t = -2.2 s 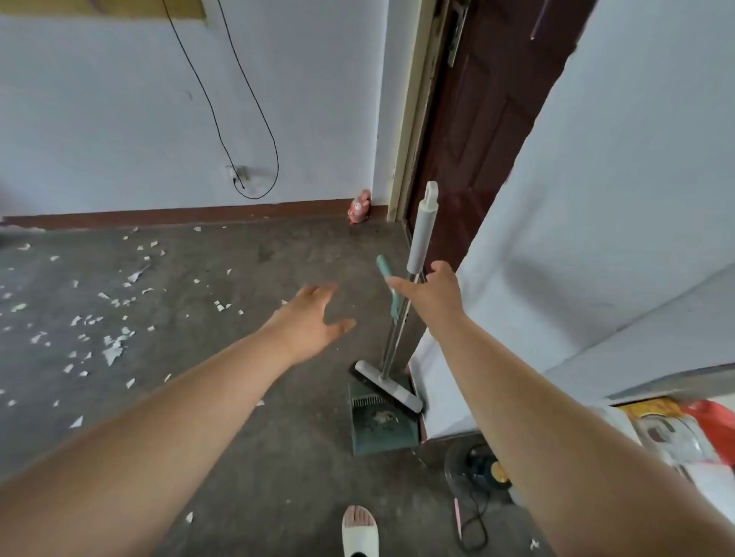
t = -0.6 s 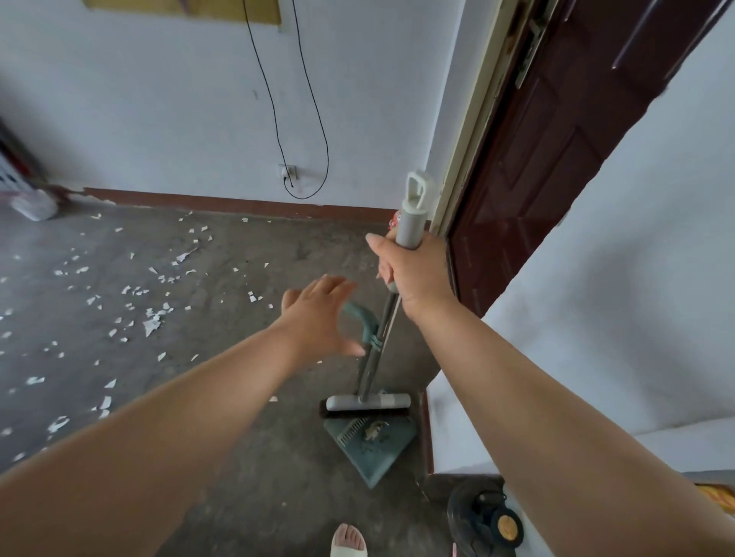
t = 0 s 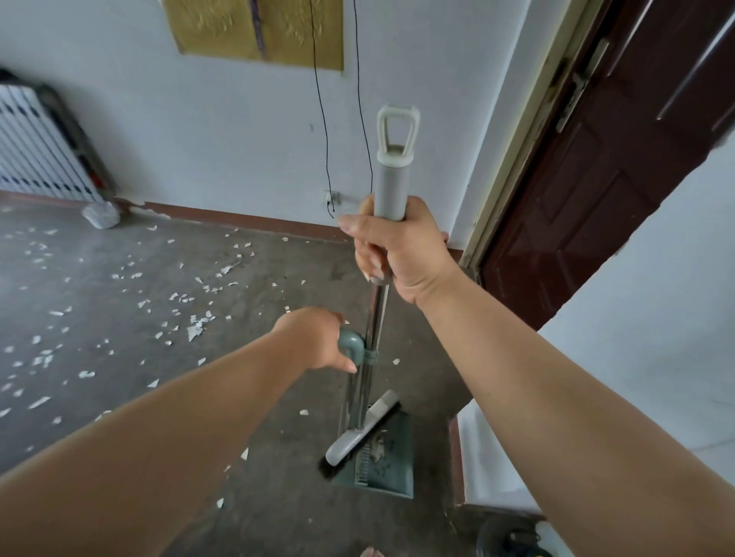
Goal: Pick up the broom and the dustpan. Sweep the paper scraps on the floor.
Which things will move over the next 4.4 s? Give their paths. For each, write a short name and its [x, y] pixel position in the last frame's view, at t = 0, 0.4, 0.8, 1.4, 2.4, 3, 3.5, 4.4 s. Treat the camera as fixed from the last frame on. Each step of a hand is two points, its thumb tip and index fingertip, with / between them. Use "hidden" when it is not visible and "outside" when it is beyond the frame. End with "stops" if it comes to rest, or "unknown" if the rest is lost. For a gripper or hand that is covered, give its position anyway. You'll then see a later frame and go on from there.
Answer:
broom with grey-white handle: [376, 316] [282, 326] [228, 334] [179, 348] [175, 361] [210, 366] [298, 411] [306, 463]
green long-handled dustpan: [378, 454] [344, 462] [294, 458] [272, 472] [258, 471] [220, 467] [240, 480] [275, 480]
left hand: [356, 368]/[335, 321] [303, 366]/[267, 365] [254, 364]/[223, 380] [205, 366]/[171, 391] [112, 425]/[89, 441] [124, 428]/[103, 453] [158, 445]/[136, 477] [203, 449]/[189, 472]
right hand: [340, 224]/[374, 243] [243, 217]/[269, 229] [172, 257]/[217, 246] [156, 263]/[177, 269] [180, 256]/[185, 259] [185, 318]/[198, 320] [297, 382]/[295, 379] [306, 451]/[305, 444]

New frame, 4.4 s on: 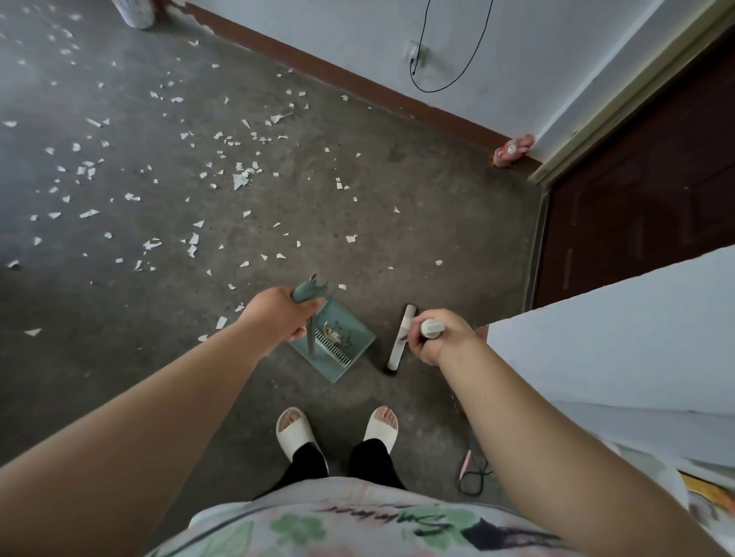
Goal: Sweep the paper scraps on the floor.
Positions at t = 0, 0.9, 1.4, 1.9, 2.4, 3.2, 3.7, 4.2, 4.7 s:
broom with grey-white handle: [408, 335] [313, 313] [283, 265] [393, 262] [485, 234] [421, 182] [437, 160] [501, 159] [450, 132]
green long-handled dustpan: [330, 339] [237, 340] [208, 334] [274, 297] [368, 246] [401, 213] [416, 197] [421, 165] [391, 126]
left hand: [319, 299]/[304, 316] [233, 304]/[224, 327] [207, 295]/[193, 319] [264, 261]/[248, 282] [357, 215]/[345, 228] [385, 193]/[378, 200] [402, 171]/[390, 183] [409, 140]/[396, 149] [384, 103]/[371, 110]
right hand: [412, 325]/[417, 319] [315, 333]/[316, 327] [305, 304]/[308, 296] [384, 291]/[391, 281] [467, 260]/[476, 250] [421, 206]/[425, 196] [448, 190]/[456, 180] [485, 190]/[493, 176] [441, 160]/[445, 146]

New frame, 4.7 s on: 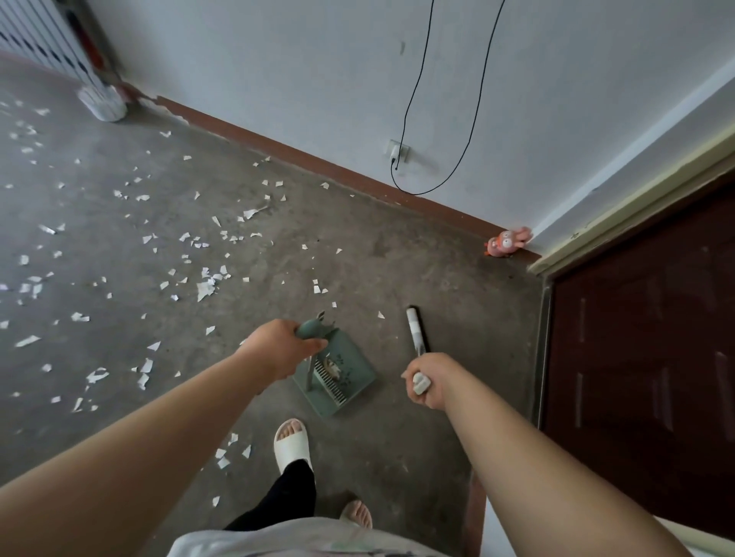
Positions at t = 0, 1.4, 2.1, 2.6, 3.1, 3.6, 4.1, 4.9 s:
broom with grey-white handle: [419, 345] [338, 273] [269, 236] [333, 186] [354, 208] [274, 186] [243, 205] [229, 332]
green long-handled dustpan: [333, 373] [231, 310] [230, 288] [279, 244] [306, 234] [284, 244] [245, 274] [246, 445]
left hand: [323, 340]/[305, 351] [214, 271]/[204, 285] [208, 257]/[203, 261] [248, 217]/[246, 231] [264, 215]/[261, 228] [246, 227]/[245, 236] [198, 267]/[198, 285] [162, 404]/[169, 422]
right hand: [409, 380]/[412, 372] [337, 298]/[334, 290] [302, 247]/[301, 237] [346, 213]/[343, 201] [347, 217]/[339, 205] [309, 199]/[306, 190] [265, 215]/[263, 206] [247, 313]/[242, 314]

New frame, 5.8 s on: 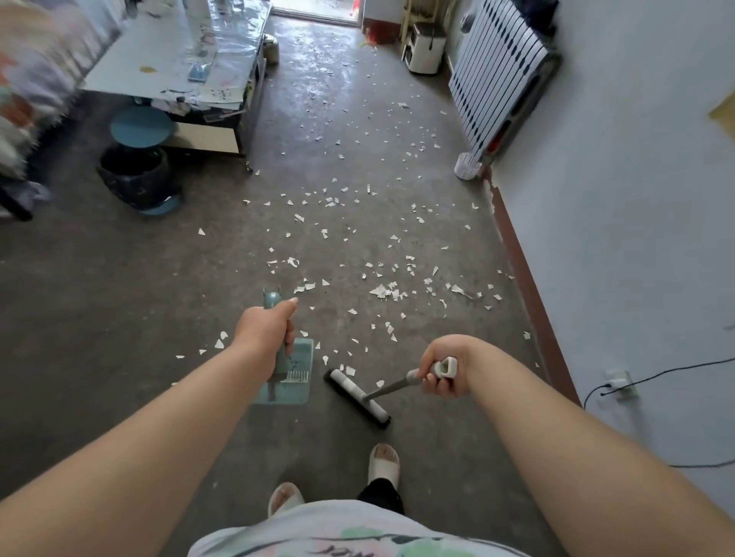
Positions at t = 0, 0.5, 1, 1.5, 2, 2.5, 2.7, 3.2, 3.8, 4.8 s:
broom with grey-white handle: [393, 387] [422, 319] [431, 279] [389, 302] [380, 340] [377, 310] [366, 311] [307, 361] [288, 343] [177, 367]
green long-handled dustpan: [285, 371] [334, 329] [355, 310] [321, 311] [292, 324] [276, 331] [257, 331] [159, 329] [51, 379] outside
left hand: [296, 301]/[289, 325] [321, 275]/[319, 295] [331, 266]/[332, 282] [294, 271]/[302, 292] [266, 283]/[275, 305] [248, 299]/[258, 320] [231, 297]/[243, 320] [167, 303]/[190, 323] [84, 336]/[111, 355] outside/[23, 430]
right hand: [424, 380]/[416, 376] [441, 332]/[437, 324] [439, 294]/[439, 285] [409, 298]/[404, 296] [405, 320]/[397, 321] [390, 321]/[389, 314] [377, 332]/[376, 329] [339, 344]/[325, 346] [311, 319]/[303, 315] [204, 364]/[200, 357]

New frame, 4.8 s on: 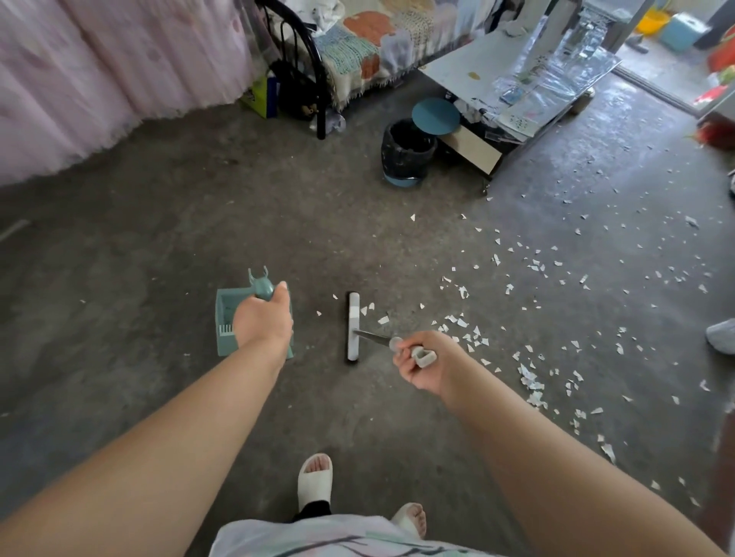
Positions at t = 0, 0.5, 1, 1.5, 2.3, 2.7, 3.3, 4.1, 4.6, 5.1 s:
broom with grey-white handle: [379, 339] [319, 321] [372, 290] [461, 289] [433, 280] [433, 293] [498, 280] [577, 310] [577, 292] [526, 278]
green long-handled dustpan: [241, 315] [204, 320] [249, 299] [330, 275] [344, 278] [338, 291] [405, 298] [487, 288] [493, 280] [460, 242]
left hand: [279, 278]/[285, 309] [241, 286]/[249, 317] [269, 276]/[276, 303] [343, 253]/[343, 281] [354, 256]/[355, 283] [350, 264]/[351, 288] [403, 258]/[400, 280] [485, 250]/[482, 268] [498, 241]/[490, 258] [463, 208]/[457, 219]
right hand: [396, 352]/[399, 346] [342, 320]/[340, 317] [394, 277]/[401, 272] [478, 278]/[483, 270] [457, 279]/[457, 274] [457, 284]/[462, 279] [509, 281]/[514, 277] [587, 313]/[596, 307] [600, 290]/[605, 288] [531, 279]/[535, 274]

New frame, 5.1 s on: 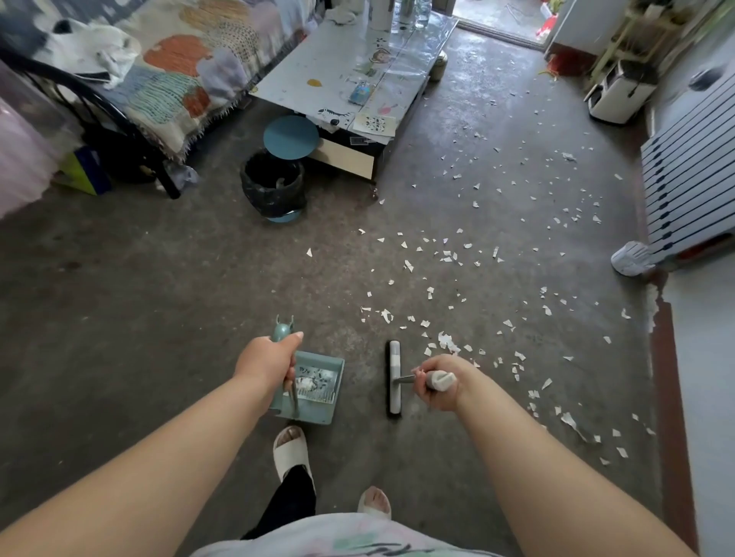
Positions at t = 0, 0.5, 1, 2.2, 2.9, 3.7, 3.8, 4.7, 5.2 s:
broom with grey-white handle: [408, 379] [309, 309] [228, 283] [253, 251] [342, 237] [344, 203] [339, 203] [393, 190] [297, 139]
green long-handled dustpan: [307, 386] [230, 350] [173, 335] [199, 299] [249, 279] [301, 219] [303, 217] [321, 189] [287, 161]
left hand: [299, 333]/[294, 355] [232, 300]/[223, 317] [179, 294]/[173, 313] [196, 283]/[180, 292] [254, 255]/[238, 260] [303, 219]/[292, 221] [303, 216]/[291, 218] [310, 176]/[300, 179] [283, 156]/[269, 155]
right hand: [415, 377]/[416, 373] [321, 308]/[321, 304] [238, 291]/[253, 288] [273, 263]/[274, 254] [362, 237]/[362, 235] [357, 209]/[359, 202] [355, 208]/[356, 203] [403, 187]/[404, 183] [311, 144]/[311, 137]

